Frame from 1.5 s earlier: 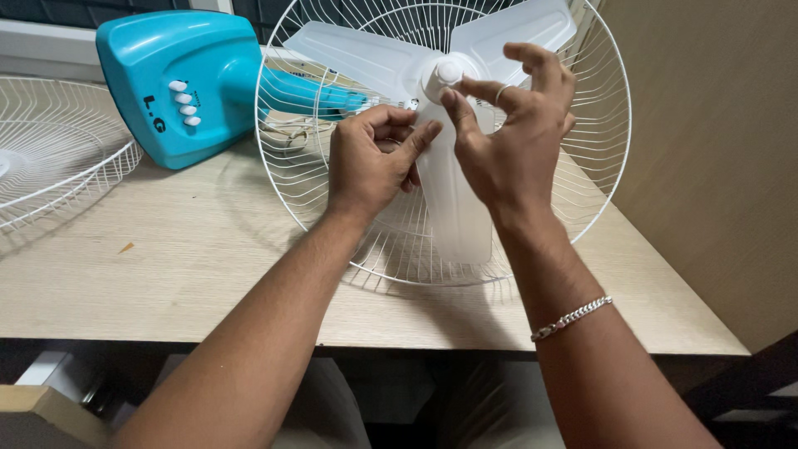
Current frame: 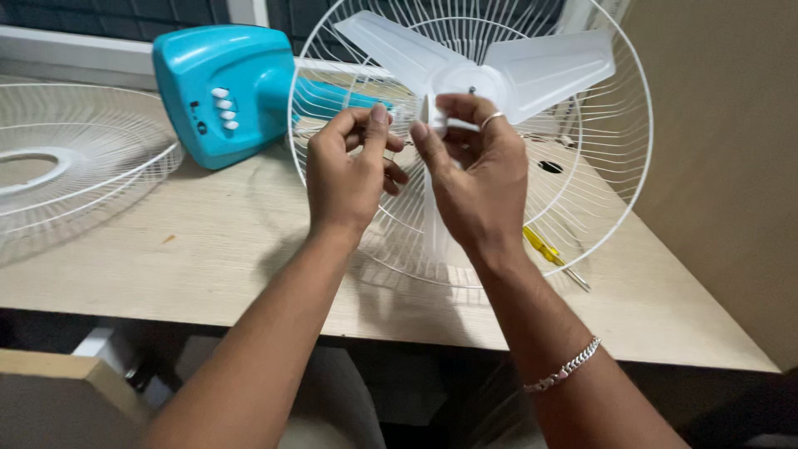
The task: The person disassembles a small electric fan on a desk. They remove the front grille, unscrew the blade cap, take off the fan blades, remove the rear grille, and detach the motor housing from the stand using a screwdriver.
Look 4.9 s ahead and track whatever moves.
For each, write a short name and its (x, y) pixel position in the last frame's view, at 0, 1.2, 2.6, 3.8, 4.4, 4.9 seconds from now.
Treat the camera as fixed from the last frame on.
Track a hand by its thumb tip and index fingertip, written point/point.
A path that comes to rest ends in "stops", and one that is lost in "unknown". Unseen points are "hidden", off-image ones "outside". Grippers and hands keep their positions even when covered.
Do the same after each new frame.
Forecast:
white round blade cap: (436, 115) (147, 218) (66, 235) stops
left hand: (389, 111)/(394, 128) (44, 177)/outside (382, 116)/(379, 123) (465, 78)/(442, 116) (470, 96)/(455, 106) (463, 115)/(455, 131)
right hand: (414, 127)/(437, 102) (125, 246)/(141, 223) (497, 151)/(503, 145) (452, 198)/(445, 191) (456, 200)/(450, 192) (463, 198)/(459, 188)

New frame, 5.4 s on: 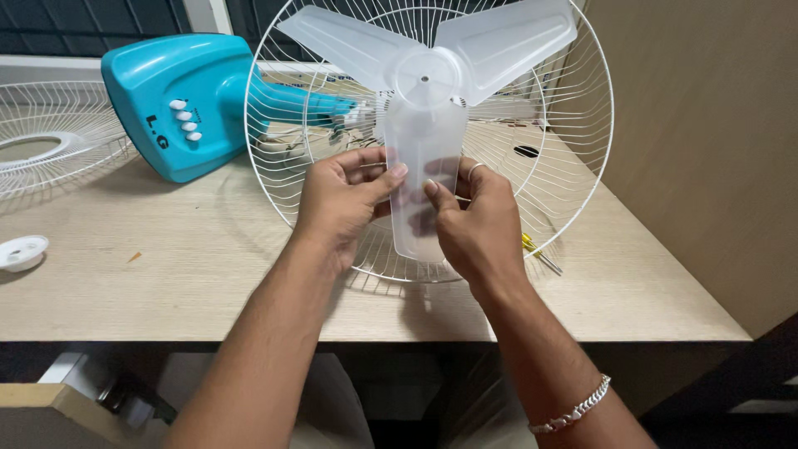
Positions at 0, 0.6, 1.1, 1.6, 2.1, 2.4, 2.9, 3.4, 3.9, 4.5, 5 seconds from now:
translucent three-blade fan rotor: (425, 82) (425, 62) (309, 51) (39, 77) outside outside outside outside outside stops
left hand: (404, 168)/(401, 154) (387, 156)/(390, 147) (123, 70)/(207, 100) outside outside (32, 179)/(70, 194) outside outside (205, 86)/(199, 87) (394, 107)/(390, 96) (381, 123)/(369, 96)
right hand: (428, 184)/(426, 172) (422, 169)/(422, 152) (395, 162)/(382, 131) (234, 181)/(248, 158) (152, 143)/(155, 140) (88, 157)/(105, 153) (25, 160)/(38, 154) (21, 159)/(31, 162) (252, 92)/(246, 86) (446, 113)/(443, 98) (450, 121)/(457, 94)

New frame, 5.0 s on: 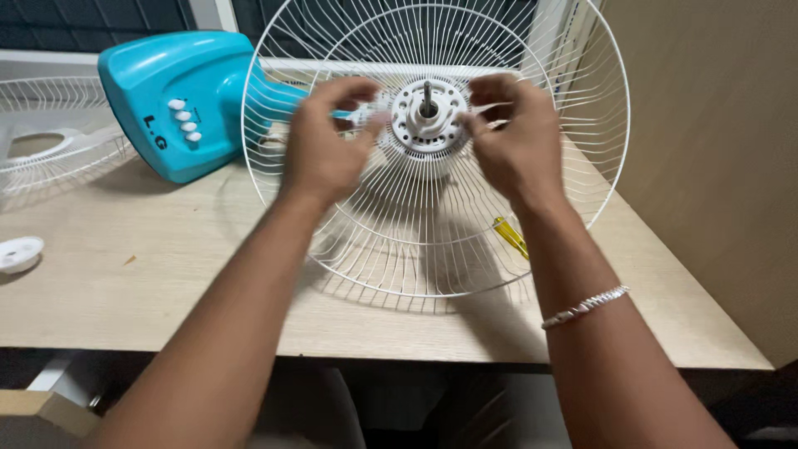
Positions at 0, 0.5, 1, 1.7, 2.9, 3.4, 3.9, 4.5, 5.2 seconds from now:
left hand: (388, 123)/(376, 94) (438, 140)/(414, 82) (427, 127)/(406, 92) (411, 123)/(407, 94) (428, 121)/(408, 68) (451, 129)/(403, 93) (439, 129)/(407, 110) (435, 129)/(410, 115) (433, 131)/(414, 104)
right hand: (460, 120)/(467, 92) (459, 138)/(456, 108) (427, 158)/(453, 110) (426, 159)/(453, 115) (435, 159)/(450, 124) (441, 152)/(456, 128) (442, 154)/(442, 138) (423, 172)/(433, 132) (435, 167)/(463, 96)

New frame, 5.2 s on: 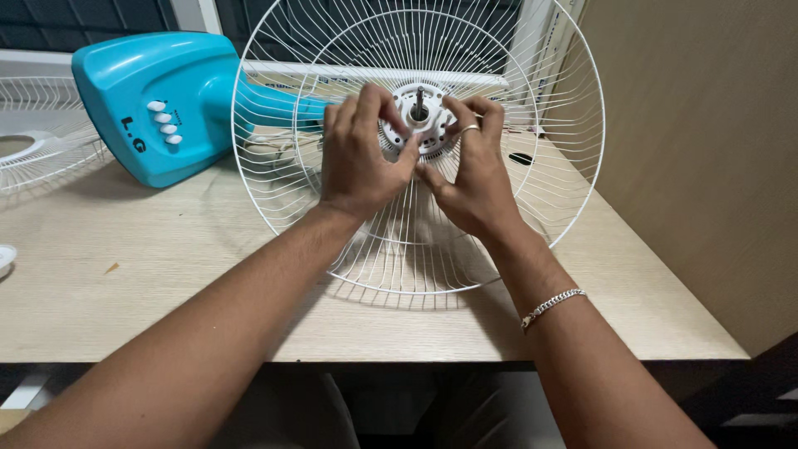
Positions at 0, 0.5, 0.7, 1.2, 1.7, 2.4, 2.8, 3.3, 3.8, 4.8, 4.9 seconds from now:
left hand: (417, 136)/(398, 109) (412, 146)/(393, 102) (389, 145)/(390, 114) (377, 140)/(384, 111) (378, 143)/(387, 117) (379, 144)/(386, 136) (383, 140)/(393, 139) (384, 147)/(393, 100) (395, 150)/(399, 98) (389, 142)/(391, 102) (395, 145)/(402, 111)
right hand: (420, 171)/(445, 102) (425, 165)/(455, 84) (428, 163)/(454, 84) (440, 146)/(447, 105) (448, 144)/(448, 106) (456, 148)/(447, 113) (453, 154)/(445, 113) (450, 155)/(443, 113) (437, 161)/(433, 136) (433, 161)/(436, 119) (430, 163)/(436, 111)

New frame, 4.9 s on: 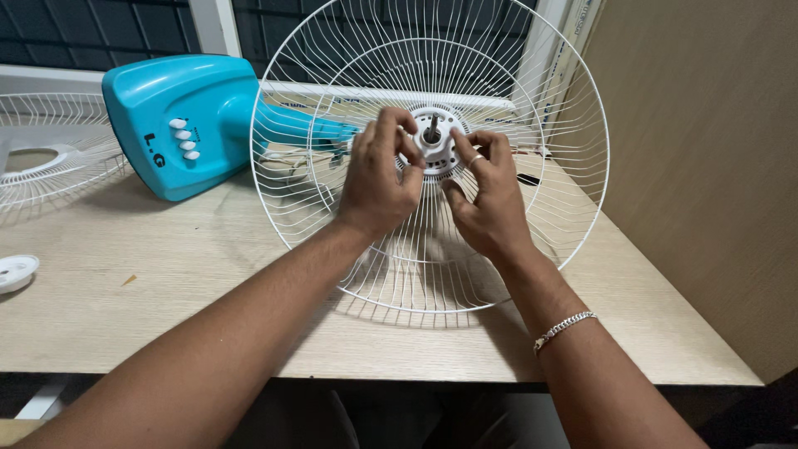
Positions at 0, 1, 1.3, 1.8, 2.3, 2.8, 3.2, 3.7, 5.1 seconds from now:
left hand: (407, 167)/(415, 136) (398, 173)/(404, 110) (400, 171)/(403, 104) (394, 160)/(399, 136) (400, 163)/(406, 150) (400, 166)/(402, 123) (392, 160)/(399, 138) (401, 173)/(406, 132) (395, 166)/(404, 117)
right hand: (440, 185)/(447, 135) (425, 198)/(441, 149) (416, 200)/(442, 145) (422, 196)/(436, 162) (412, 203)/(448, 139) (413, 202)/(441, 145) (422, 199)/(444, 157) (418, 200)/(449, 145) (412, 212)/(443, 144)

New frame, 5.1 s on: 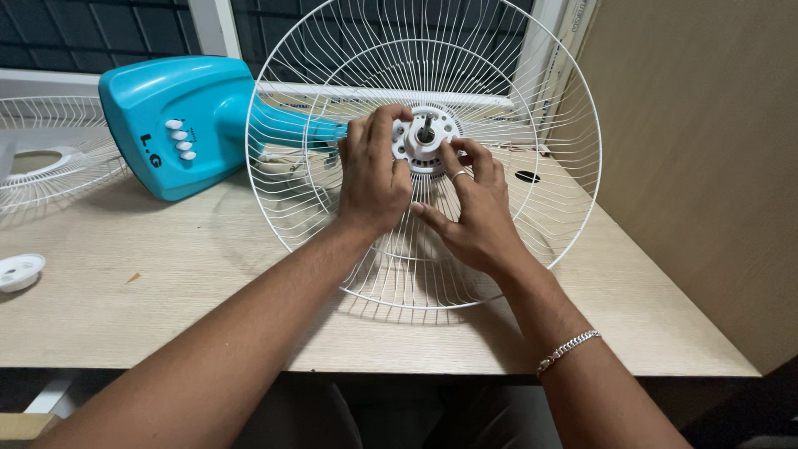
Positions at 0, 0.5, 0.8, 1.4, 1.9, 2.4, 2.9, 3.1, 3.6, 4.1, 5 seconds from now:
left hand: (397, 166)/(407, 116) (400, 169)/(407, 126) (404, 167)/(412, 143) (407, 179)/(415, 109) (396, 170)/(409, 126) (409, 175)/(418, 103) (400, 164)/(410, 131) (403, 162)/(413, 147) (413, 169)/(415, 112) (407, 166)/(415, 127) (408, 171)/(415, 113)
right hand: (414, 212)/(446, 144) (418, 208)/(431, 165) (416, 209)/(440, 151) (417, 210)/(428, 170) (421, 205)/(443, 153) (419, 201)/(442, 153) (423, 201)/(438, 164) (422, 201)/(450, 151) (424, 204)/(444, 157) (423, 202)/(447, 155) (424, 210)/(450, 151)

